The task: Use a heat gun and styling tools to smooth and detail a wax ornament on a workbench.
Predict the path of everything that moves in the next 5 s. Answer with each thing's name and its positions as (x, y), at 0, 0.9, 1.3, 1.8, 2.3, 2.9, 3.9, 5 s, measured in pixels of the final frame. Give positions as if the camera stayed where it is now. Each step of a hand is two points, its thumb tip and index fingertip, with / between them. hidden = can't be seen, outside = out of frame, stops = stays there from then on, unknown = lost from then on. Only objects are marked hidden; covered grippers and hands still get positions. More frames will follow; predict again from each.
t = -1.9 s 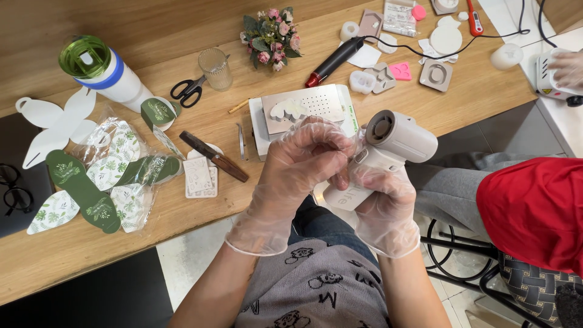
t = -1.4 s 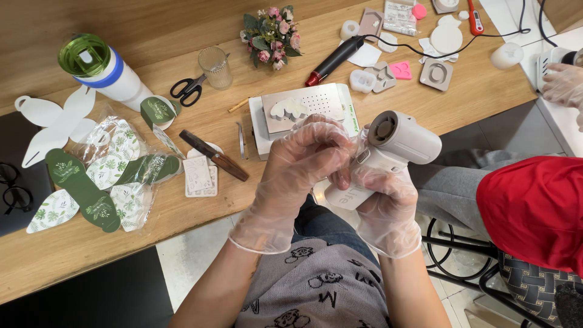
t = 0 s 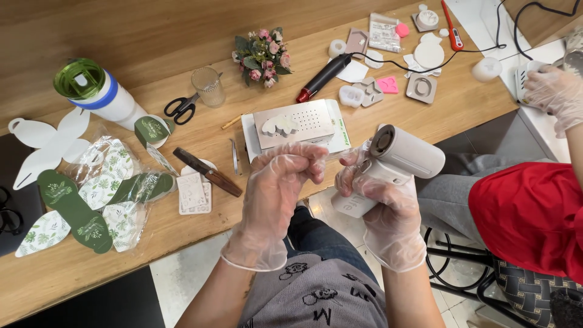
white handheld blower: (388, 169) (348, 157) (323, 141) (345, 136) (343, 139) (298, 123) outside outside
left hand: (304, 160)/(322, 150) (239, 140)/(253, 135) (258, 137)/(264, 137) (251, 143)/(260, 140) (243, 156)/(252, 151) (202, 167)/(220, 156) (166, 210)/(173, 197) (141, 201)/(155, 185)
right hand: (368, 197)/(368, 146) (328, 159)/(330, 151) (311, 150)/(313, 143) (355, 117)/(329, 117) (353, 124)/(332, 128) (291, 108)/(276, 108) outside (250, 135)/(252, 128)

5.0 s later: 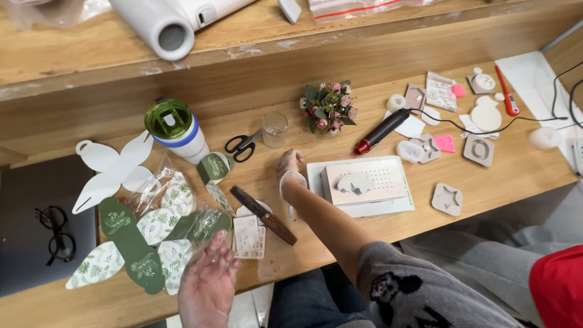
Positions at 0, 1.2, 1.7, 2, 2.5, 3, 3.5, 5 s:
wooden-handled needle tool: hidden (433, 175) (426, 168) (426, 167) (423, 168) (423, 167) (416, 186) (411, 183)
left hand: (201, 258)/(214, 239) (359, 178)/(371, 177) (371, 174)/(372, 173) (372, 173)/(373, 173) (370, 171)/(373, 170) (372, 171)/(374, 171) (341, 177)/(330, 162) (356, 197)/(339, 168)
right hand: (294, 175)/(298, 170) (429, 170)/(417, 170) (420, 167)/(409, 169) (420, 167)/(410, 169) (418, 167)/(409, 169) (418, 166)/(409, 169) (412, 187)/(406, 184) (413, 180)/(407, 185)

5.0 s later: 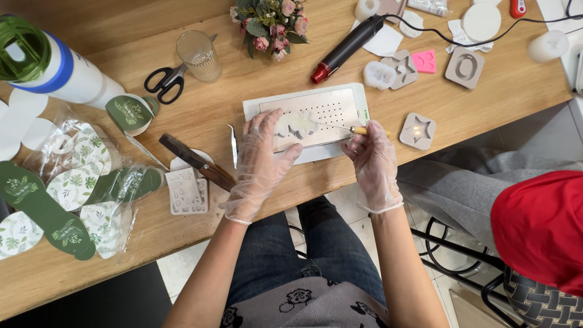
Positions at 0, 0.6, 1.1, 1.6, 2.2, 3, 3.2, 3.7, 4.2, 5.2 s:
wooden-handled needle tool: (363, 131) (363, 128) (361, 130) (361, 133) (359, 133) (359, 134) (359, 133) (360, 136) (371, 159) (248, 27)
left hand: (300, 147)/(281, 109) (299, 147)/(286, 110) (298, 144)/(286, 110) (299, 143)/(286, 110) (299, 142)/(285, 109) (299, 142)/(285, 108) (298, 142)/(285, 110) (299, 145)/(284, 107) (311, 186)/(310, 163) (210, 170)/(209, 157)
right hand: (374, 123)/(367, 129) (374, 120)/(370, 124) (371, 122)/(366, 125) (371, 124)/(365, 130) (368, 125)/(363, 131) (369, 127)/(365, 130) (369, 127)/(365, 130) (371, 129)/(367, 133) (387, 159)/(379, 153) (240, 41)/(235, 36)

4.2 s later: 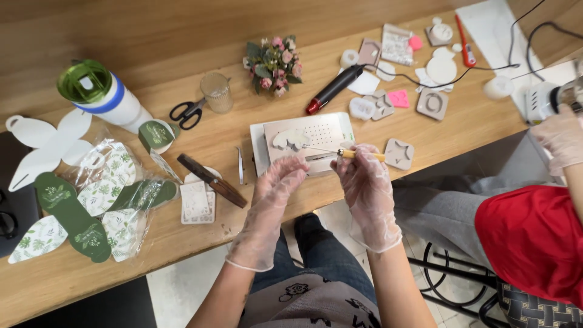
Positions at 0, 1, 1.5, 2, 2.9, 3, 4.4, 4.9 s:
wooden-handled needle tool: (353, 154) (253, 67) (249, 75) (245, 73) (251, 69) (250, 70) (239, 75) (241, 78)
left hand: (305, 173)/(304, 157) (219, 175)/(219, 165) (224, 177)/(224, 168) (227, 178)/(227, 169) (226, 176)/(226, 168) (227, 177)/(227, 168) (222, 177)/(223, 170) (222, 177)/(221, 169)
right hand: (365, 152)/(358, 149) (246, 76)/(243, 73) (254, 81)/(242, 77) (251, 79)/(239, 75) (253, 73)/(251, 71) (254, 73)/(251, 70) (244, 76)/(241, 79) (246, 81)/(245, 80)

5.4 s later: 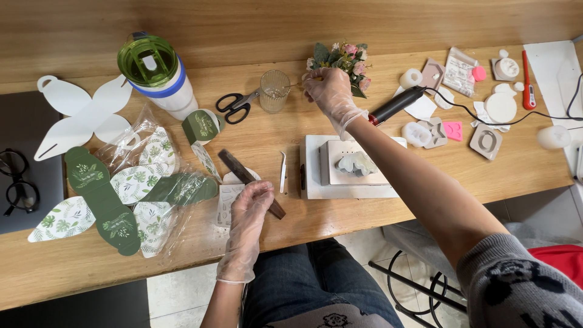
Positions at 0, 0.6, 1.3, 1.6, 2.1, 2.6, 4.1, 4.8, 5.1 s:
wooden-handled needle tool: (305, 81) (304, 85) (409, 125) (392, 212) (455, 240) (454, 231) (417, 157) stops
left hand: (274, 193)/(273, 182) (275, 195)/(275, 185) (298, 195)/(294, 179) (402, 229)/(388, 203) (335, 193)/(338, 197) (342, 201)/(328, 166) (354, 168)/(353, 144) stops
right hand: (306, 88)/(303, 84) (307, 91)/(304, 85) (403, 138)/(407, 128) (407, 218)/(402, 209) (469, 247)/(465, 239) (470, 228)/(454, 218) (393, 155)/(396, 153) stops

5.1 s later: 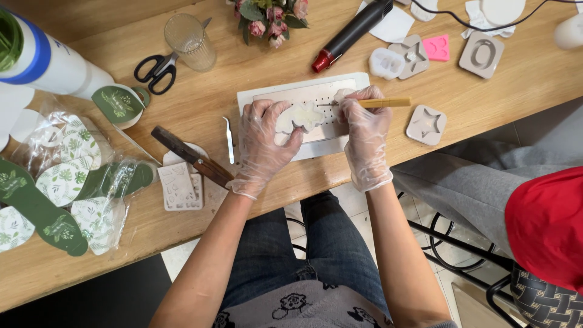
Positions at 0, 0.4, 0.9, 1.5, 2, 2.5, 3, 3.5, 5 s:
wooden-handled needle tool: (372, 103) (370, 103) (372, 90) (362, 111) (366, 79) (364, 82) (365, 80) stops
pale wax ornament: (299, 117) (299, 116) (299, 115) (296, 108) (299, 101) stops
left hand: (301, 130)/(289, 104) (300, 129)/(290, 102) (300, 128)/(288, 99) (286, 113)/(284, 79) (288, 111)/(284, 75) (288, 111)/(285, 77) (289, 110)/(287, 77) stops
right hand: (344, 104)/(348, 102) (342, 106)/(345, 101) (344, 88)/(354, 88) (336, 109)/(344, 109) (333, 87)/(342, 82) (335, 92)/(339, 87) (332, 90)/(338, 84) (333, 89)/(339, 85) (340, 87)/(344, 79)

